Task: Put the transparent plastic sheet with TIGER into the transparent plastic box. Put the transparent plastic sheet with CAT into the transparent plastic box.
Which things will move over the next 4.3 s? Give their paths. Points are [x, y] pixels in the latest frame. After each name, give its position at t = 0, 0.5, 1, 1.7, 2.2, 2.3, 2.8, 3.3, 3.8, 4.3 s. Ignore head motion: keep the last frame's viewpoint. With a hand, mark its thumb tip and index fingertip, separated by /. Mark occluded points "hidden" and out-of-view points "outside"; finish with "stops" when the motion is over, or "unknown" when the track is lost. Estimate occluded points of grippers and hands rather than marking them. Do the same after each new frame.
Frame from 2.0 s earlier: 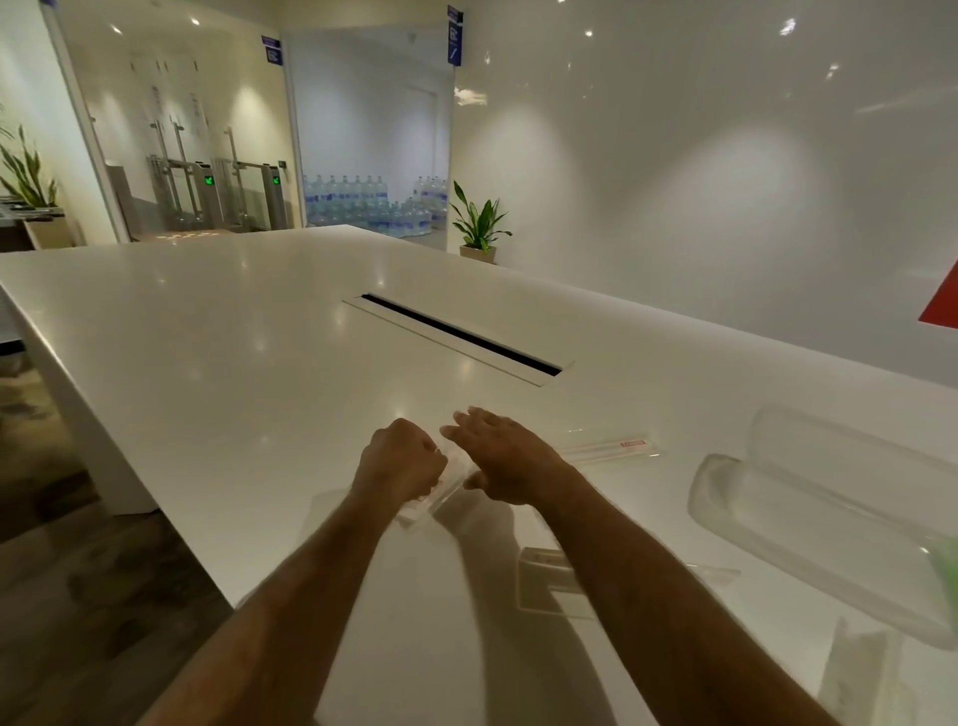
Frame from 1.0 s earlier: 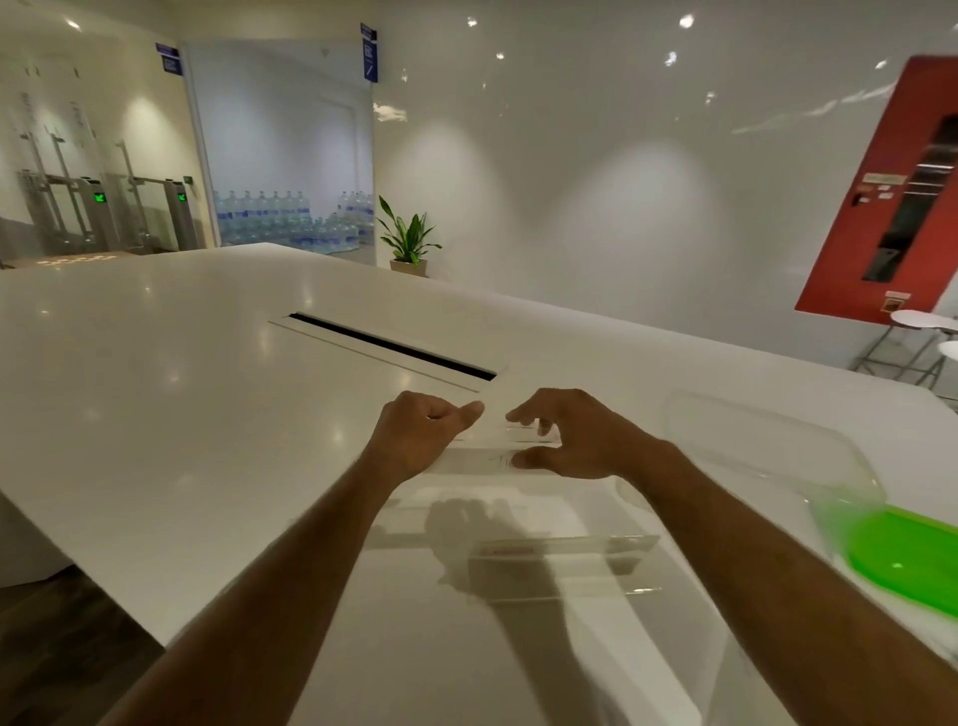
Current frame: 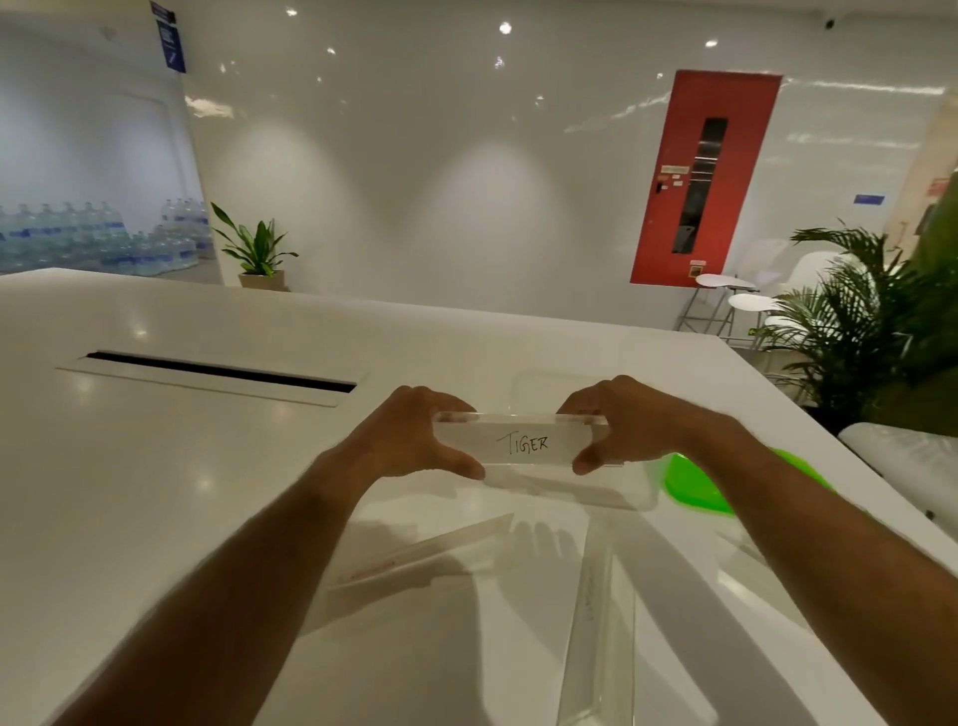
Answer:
transparent plastic sheet labeled TIGER: [521, 442] [589, 385] [592, 401] [583, 429] stops
left hand: [487, 474]/[482, 413] [551, 399]/[546, 355] [553, 414]/[551, 386] [538, 434]/[541, 413] [542, 435]/[544, 413] [550, 430]/[550, 406] [556, 365]/[529, 310] [467, 367]/[427, 299] [396, 405]/[362, 361] [397, 429]/[390, 435]
right hand: [581, 470]/[561, 427] [633, 413]/[622, 365] [629, 431]/[619, 397] [617, 450]/[616, 431] [614, 450]/[615, 431] [612, 444]/[613, 422] [569, 375]/[594, 322] [480, 385]/[506, 321] [413, 425]/[415, 365] [415, 433]/[409, 421]

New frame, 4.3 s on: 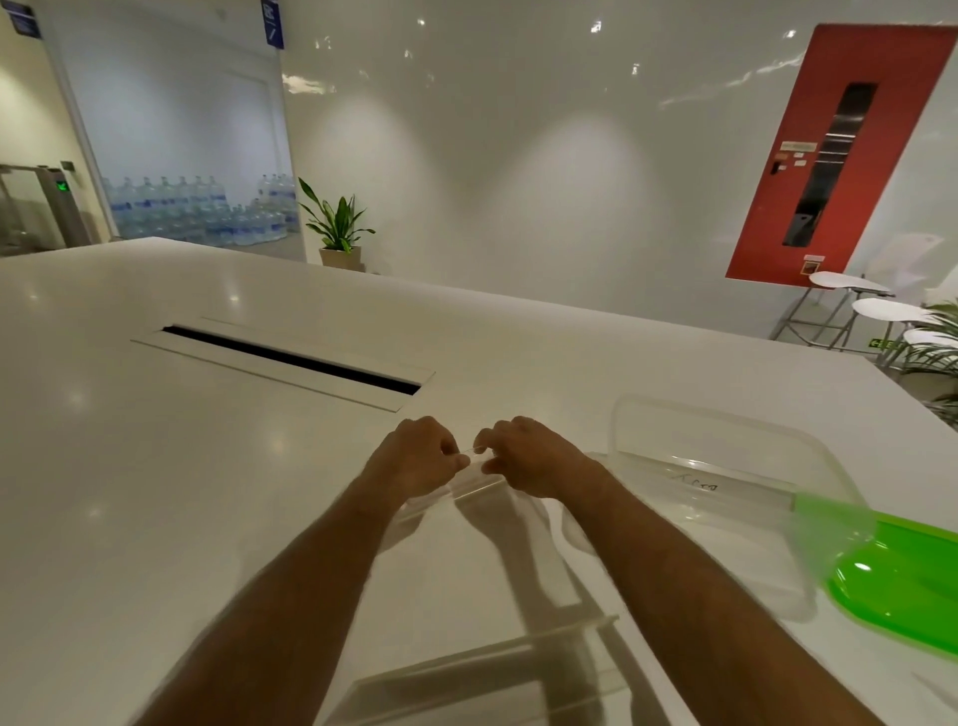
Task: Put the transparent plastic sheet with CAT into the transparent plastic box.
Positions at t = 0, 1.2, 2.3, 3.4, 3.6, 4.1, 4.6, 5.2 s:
transparent plastic sheet labeled CAT: [445, 491] [480, 455] [533, 402] [563, 458] [576, 471] [593, 459] [588, 446] [578, 444]
left hand: [464, 457]/[455, 462] [508, 399]/[496, 404] [532, 345]/[509, 352] [529, 387]/[524, 408] [546, 415]/[554, 465] [589, 442]/[600, 439] [577, 436]/[583, 422] [556, 434]/[559, 410]
right hand: [485, 462]/[478, 445] [497, 411]/[514, 423] [533, 458]/[558, 382] [637, 446]/[628, 449] [648, 440]/[645, 454] [644, 437]/[639, 452] [600, 496]/[609, 388] [668, 441]/[654, 390]

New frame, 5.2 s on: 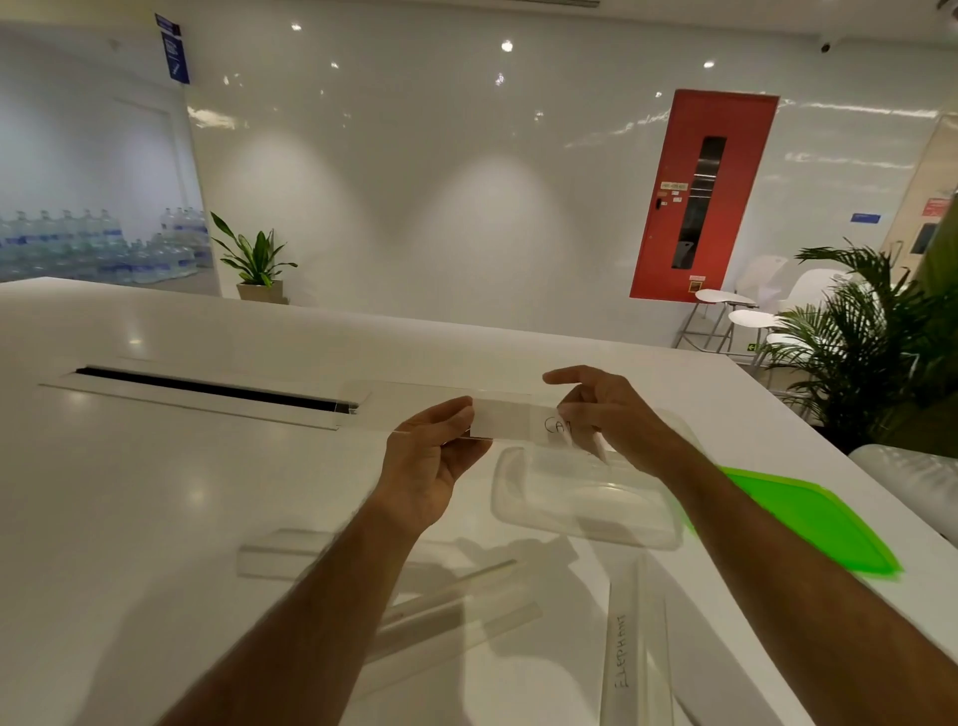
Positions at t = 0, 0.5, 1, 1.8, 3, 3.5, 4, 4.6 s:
transparent plastic sheet labeled CAT: [486, 416] [488, 413] [492, 413] [489, 420] [515, 420] [519, 425] [527, 422] [586, 403]
left hand: [474, 418]/[476, 401] [482, 414]/[484, 391] [491, 421]/[480, 392] [491, 428]/[490, 411] [459, 418]/[452, 403] [465, 423]/[446, 407] [470, 417]/[450, 405] [524, 414]/[513, 367]
right hand: [558, 417]/[546, 380] [562, 422]/[554, 370] [559, 417]/[554, 368] [518, 461]/[511, 391] [562, 463]/[562, 397] [583, 467]/[583, 400] [594, 466]/[594, 397] [646, 447]/[650, 387]

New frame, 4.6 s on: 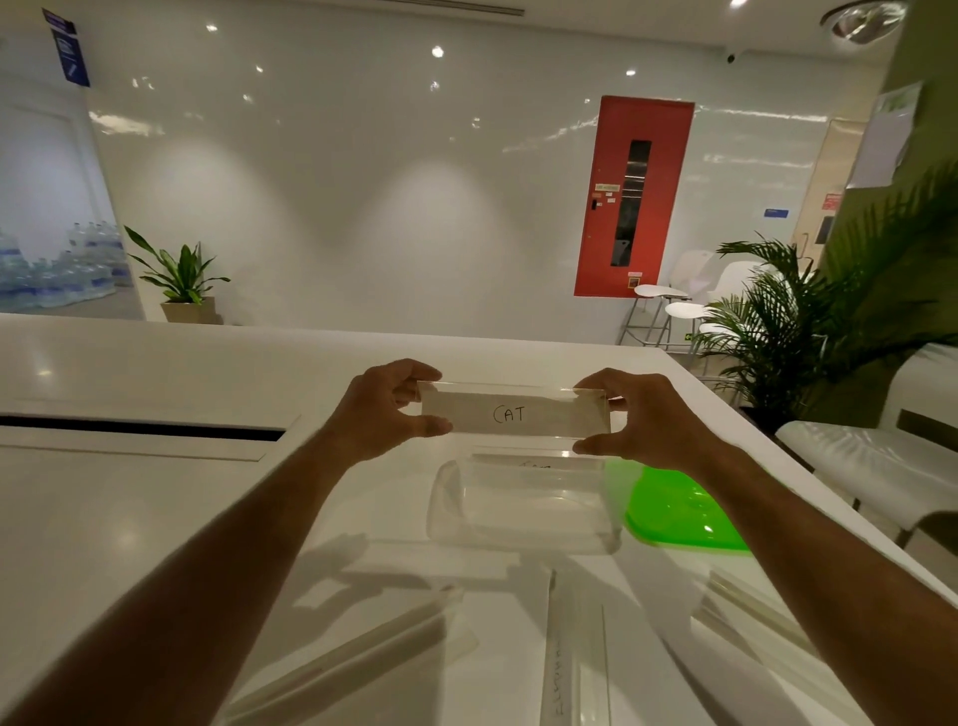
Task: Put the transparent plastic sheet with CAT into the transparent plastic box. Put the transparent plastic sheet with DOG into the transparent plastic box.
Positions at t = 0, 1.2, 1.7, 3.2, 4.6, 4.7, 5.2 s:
transparent plastic sheet labeled CAT: [512, 413] [539, 482] [541, 491] hidden hidden hidden hidden
transparent plastic sheet labeled DOG: [356, 659] [356, 659] [356, 659] [356, 659] [427, 617] [432, 617] [437, 586]
left hand: [449, 430]/[436, 381] [482, 457]/[488, 462] [490, 457]/[491, 467] [417, 523]/[359, 423] [371, 691]/[377, 618] [366, 691]/[374, 618] [378, 673]/[404, 581]
right hand: [574, 453]/[575, 391] [600, 465]/[591, 476] [597, 468]/[579, 473] [464, 528]/[491, 423] [447, 607]/[437, 609] [444, 572]/[438, 592] [469, 623]/[439, 536]

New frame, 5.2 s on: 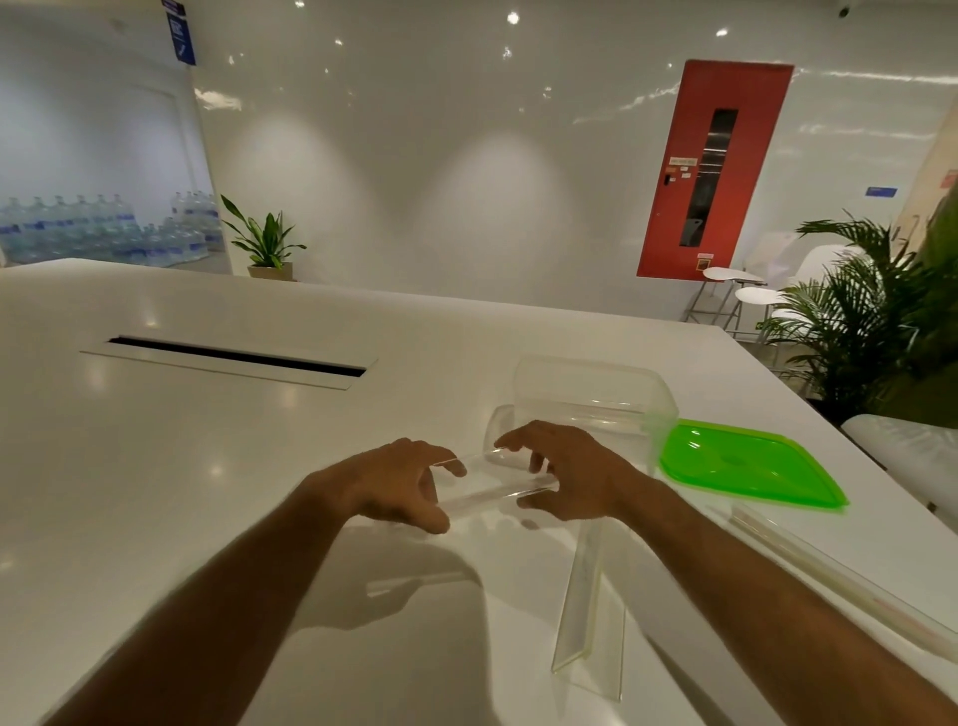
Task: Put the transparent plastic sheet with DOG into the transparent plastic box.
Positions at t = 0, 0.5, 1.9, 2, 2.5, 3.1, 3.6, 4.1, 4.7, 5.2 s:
transparent plastic sheet labeled DOG: [491, 486] [503, 485] [594, 391] [594, 395] [587, 416] [586, 432] [583, 443] stops
left hand: [447, 529]/[467, 476] [469, 517]/[476, 464] [556, 390]/[560, 361] [556, 394]/[560, 368] [547, 428]/[552, 409] [541, 411]/[552, 416] [581, 370]/[566, 322] [587, 379]/[548, 308] [579, 433]/[533, 351] [608, 508]/[558, 453]
right hand: [517, 508]/[497, 442] [547, 476]/[541, 454] [637, 404]/[634, 374] [636, 410]/[636, 390] [627, 425]/[624, 421] [632, 418]/[621, 426] [601, 367]/[619, 327] [600, 387]/[640, 328] [604, 444]/[645, 374] [629, 534]/[598, 493]

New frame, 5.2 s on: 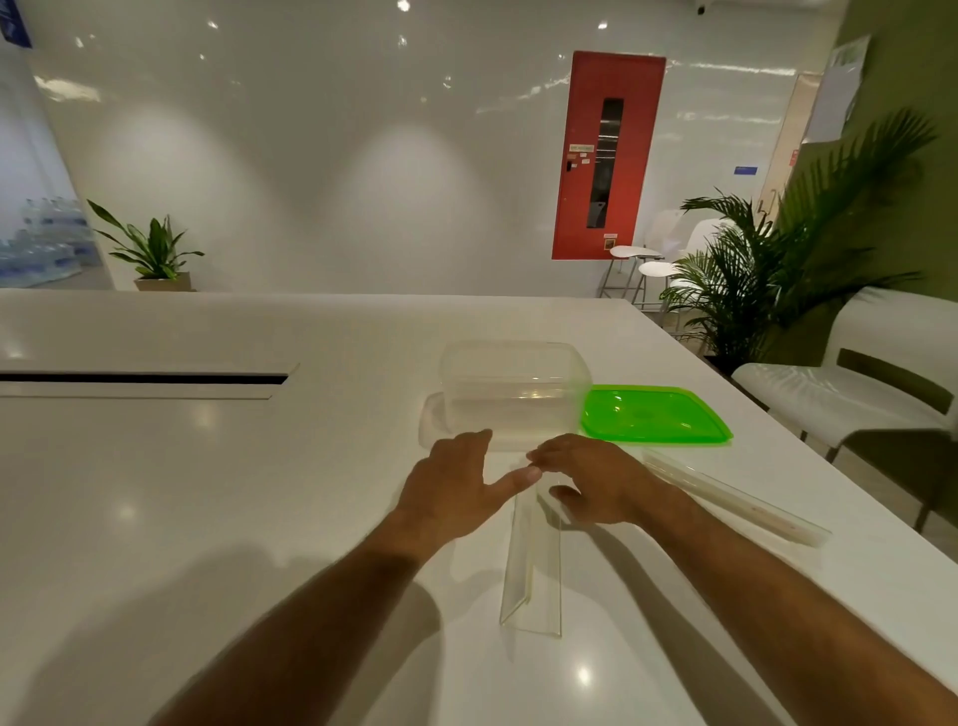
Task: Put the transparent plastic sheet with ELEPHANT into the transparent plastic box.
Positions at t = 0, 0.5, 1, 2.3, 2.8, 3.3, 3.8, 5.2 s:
transparent plastic sheet labeled ELEPHANT: [533, 551] [494, 536] [498, 521] [522, 449] [525, 441] [523, 393] [517, 365] [513, 413]
left hand: [534, 468]/[487, 428] [525, 472]/[484, 524] [515, 472]/[498, 528] [492, 487]/[479, 427] [498, 477]/[496, 414] [486, 406]/[491, 365] [484, 372]/[489, 340] [472, 397]/[480, 376]
right hand: [557, 491]/[527, 460] [552, 484]/[539, 481] [558, 473]/[549, 474] [556, 476]/[550, 423] [565, 464]/[561, 411] [565, 410]/[562, 361] [553, 374]/[547, 337] [545, 395]/[532, 380]

